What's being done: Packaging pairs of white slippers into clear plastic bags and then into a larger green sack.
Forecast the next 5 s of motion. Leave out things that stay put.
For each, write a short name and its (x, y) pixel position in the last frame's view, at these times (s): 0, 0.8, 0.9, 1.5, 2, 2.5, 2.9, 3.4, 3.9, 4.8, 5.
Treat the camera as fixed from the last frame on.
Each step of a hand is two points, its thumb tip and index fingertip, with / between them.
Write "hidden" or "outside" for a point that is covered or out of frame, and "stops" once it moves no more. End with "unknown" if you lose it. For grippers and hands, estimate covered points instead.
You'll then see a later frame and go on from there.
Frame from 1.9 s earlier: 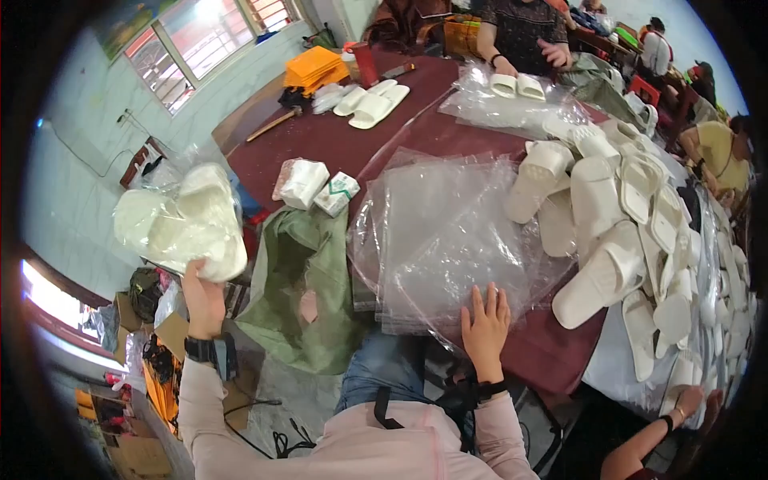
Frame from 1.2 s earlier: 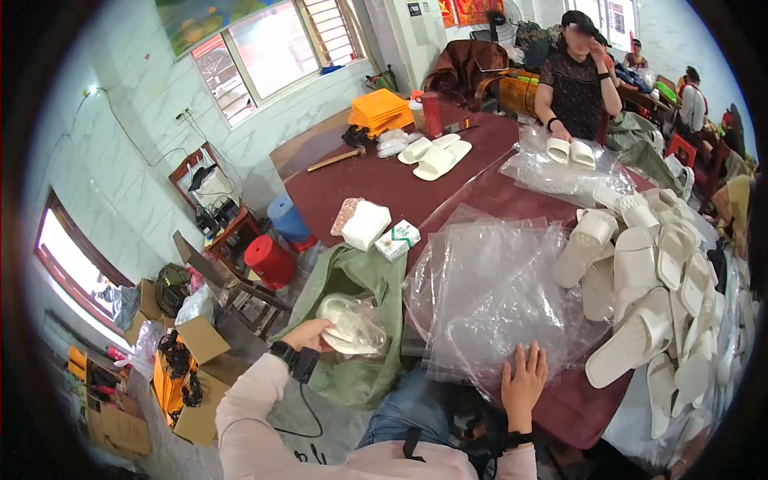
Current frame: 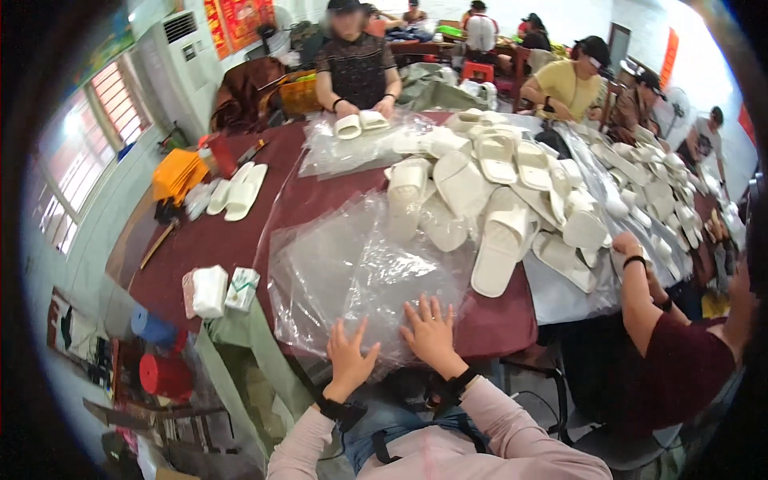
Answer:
white slipper: (504, 244) (504, 244) (504, 244) (487, 254) (498, 237) (410, 256) (402, 290) (402, 290) (425, 273) (417, 400) (420, 378)
white slipper: (498, 244) (498, 244) (498, 244) (479, 258) (498, 240) (448, 271) (472, 280) (454, 261) (463, 254) (418, 354) (434, 337)
left hand: (378, 346)/(364, 318) (368, 363)/(367, 341) (374, 360)/(369, 335) (389, 353)/(384, 326) (387, 352)/(384, 327) (389, 351)/(385, 326) (389, 354)/(386, 329) (390, 352)/(387, 326) (390, 346)/(385, 322) (363, 323)/(361, 303) (370, 328)/(367, 304)
right hand: (404, 327)/(410, 303) (414, 308)/(409, 282) (453, 282)/(474, 256) (475, 273)/(475, 261) (501, 275)/(505, 236) (466, 298)/(460, 267) (483, 296)/(485, 282) (430, 303)/(428, 285) (440, 270)/(444, 264) (453, 400)/(433, 388) (453, 377)/(447, 372)

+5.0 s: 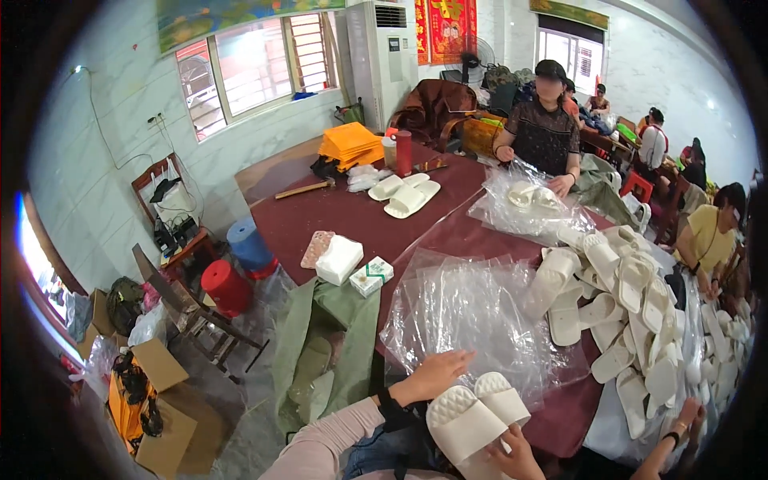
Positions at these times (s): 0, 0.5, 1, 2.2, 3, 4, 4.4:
white slipper: (468, 434) (492, 424) (489, 425) (478, 424) (472, 418) (477, 385) (493, 374)
white slipper: (505, 408) (533, 401) (534, 400) (522, 407) (516, 403) (520, 385) (535, 377)
clear plastic bag: (474, 324) (482, 318) (493, 357) (501, 344) (501, 343) (533, 356) (536, 359)
left hand: (463, 371)/(472, 351) (477, 390)/(494, 369) (484, 386)/(504, 372) (482, 381)/(480, 362) (473, 365)/(481, 335) (489, 414)/(509, 402) (467, 369)/(453, 340)
right hand: (493, 449)/(491, 442) (505, 436)/(508, 424) (505, 431)/(510, 414) (488, 436)/(493, 428) (481, 429)/(484, 420) (474, 412)/(486, 395) (487, 395)/(499, 385)

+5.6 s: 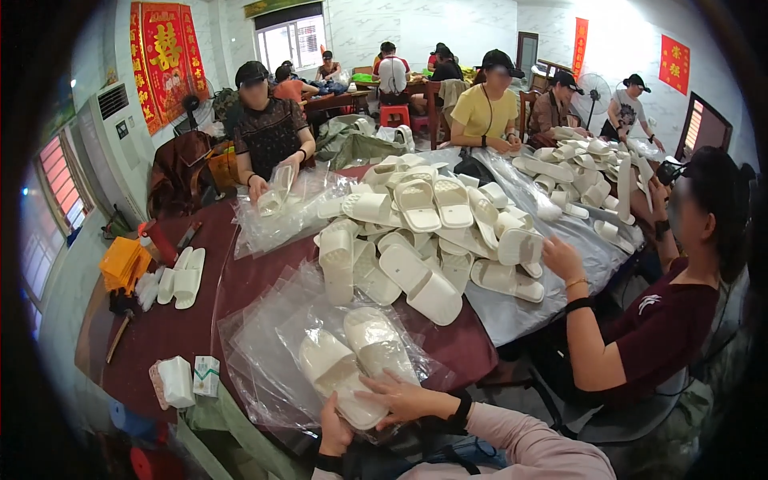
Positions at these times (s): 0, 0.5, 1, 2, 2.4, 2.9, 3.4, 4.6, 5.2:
white slipper: (340, 378) (329, 358) (327, 355) (328, 350) (305, 339) (182, 409) (228, 466) (248, 467) hidden
white slipper: (383, 354) (384, 357) (382, 358) (374, 339) (349, 341) (212, 417) outside outside hidden
clear plastic bag: (358, 360) (357, 361) (355, 361) (351, 350) (330, 350) (198, 425) outside (263, 476) hidden
left hand: (332, 392)/(347, 383) (348, 402)/(346, 389) (354, 402)/(347, 386) (361, 391)/(362, 387) (335, 379)/(335, 369) (223, 479)/(213, 461) outside outside (305, 476)/(292, 472)
right hand: (381, 427)/(356, 395) (388, 399)/(371, 380) (407, 413)/(389, 375) (395, 391)/(390, 367) (409, 438)/(404, 436) (381, 402)/(363, 378) (384, 401)/(368, 374) (376, 403)/(366, 375) (372, 406)/(361, 383)

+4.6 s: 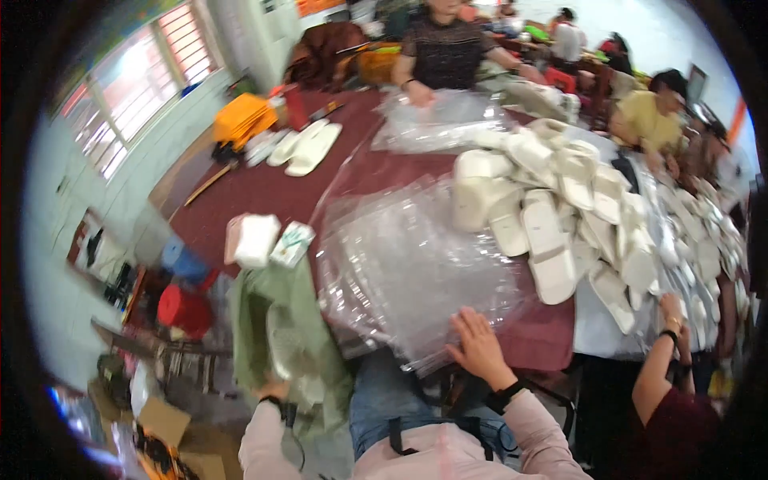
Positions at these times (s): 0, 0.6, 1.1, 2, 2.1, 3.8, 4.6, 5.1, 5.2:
white slipper: (548, 248) (548, 248) (548, 248) (548, 248) (548, 248) (539, 297) (536, 338) (473, 330) (471, 333)
white slipper: (557, 239) (557, 239) (557, 239) (557, 239) (557, 239) (578, 314) (544, 297) (511, 309) (511, 315)
clear plastic bag: hidden hidden hidden hidden hidden (429, 270) (429, 270) (415, 266) (414, 263)
left hand: (288, 381)/(265, 377) (335, 375)/(325, 365) (330, 411)/(334, 404) (356, 403)/(347, 401) (358, 398)/(348, 396) (438, 349)/(446, 324) (449, 342)/(442, 313) (444, 343)/(437, 315) (438, 343)/(435, 316)
right hand: (453, 343)/(461, 313) (447, 344)/(452, 318) (445, 343)/(449, 318) (441, 341)/(447, 316) (443, 342)/(448, 316) (554, 319)/(565, 312) (564, 299)/(560, 300) (522, 326)/(508, 321) (516, 335)/(507, 327)

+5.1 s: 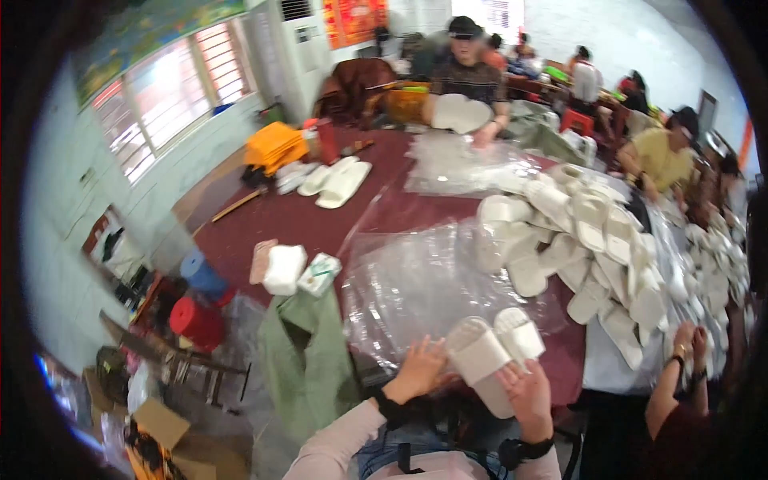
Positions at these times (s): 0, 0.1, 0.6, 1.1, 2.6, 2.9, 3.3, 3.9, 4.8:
white slipper: (484, 364) (482, 367) (480, 373) (496, 392) (517, 419) (528, 401) (523, 401) (490, 380) (474, 394)
white slipper: (522, 344) (522, 349) (530, 362) (527, 364) (542, 378) (551, 358) (544, 359) (514, 353) (504, 362)
clear plastic bag: (426, 300) (425, 297) (451, 307) (446, 335) (441, 323) (447, 329) (449, 335) (461, 324) (459, 345)
left hand: (453, 376)/(447, 349) (446, 376)/(445, 349) (435, 373)/(440, 351) (437, 330)/(427, 295) (457, 347)/(461, 344) (460, 357)/(467, 352) (470, 365)/(475, 361) (491, 391)/(502, 369) (427, 297)/(412, 272)
right hand: (532, 361)/(518, 356) (525, 369)/(516, 362) (506, 361)/(497, 351) (535, 379)/(520, 373) (547, 389)/(536, 401) (560, 370)/(551, 382) (546, 367)/(536, 380) (528, 372)/(505, 363) (505, 378)/(504, 378)

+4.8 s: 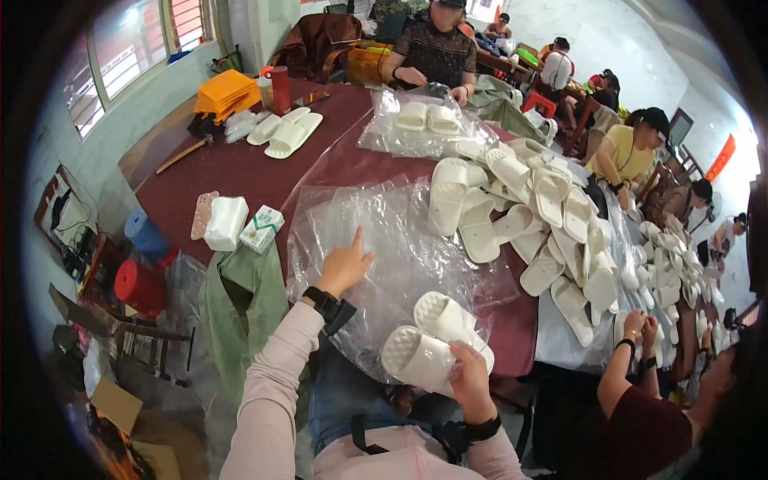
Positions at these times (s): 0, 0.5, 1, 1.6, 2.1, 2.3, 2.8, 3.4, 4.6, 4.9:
white slipper: (424, 361) (414, 326) (422, 318) (412, 302) (353, 342) (268, 373) (197, 367) (212, 364) hidden hidden
white slipper: (455, 329) (456, 314) (463, 309) (448, 319) (393, 361) (303, 381) (205, 316) (230, 323) hidden hidden
clear plastic bag: (402, 310) (409, 294) (420, 298) (419, 299) (360, 336) (265, 365) (192, 341) (210, 343) hidden hidden
left hand: (372, 257)/(356, 231) (388, 317)/(350, 290) (414, 341)/(422, 337) (411, 319)/(418, 320) (327, 327)/(349, 333) (253, 343)/(255, 358) (161, 340)/(173, 337) (188, 341)/(201, 318) (236, 306)/(235, 295) (233, 297)/(228, 290)
right hand: (454, 345)/(454, 345) (469, 332)/(453, 323) (484, 328)/(459, 308) (484, 325)/(475, 306) (498, 383)/(456, 366) (483, 355)/(457, 352) (423, 328)/(424, 307) (405, 337)/(407, 307) (403, 341)/(407, 313) (396, 340)/(400, 311)

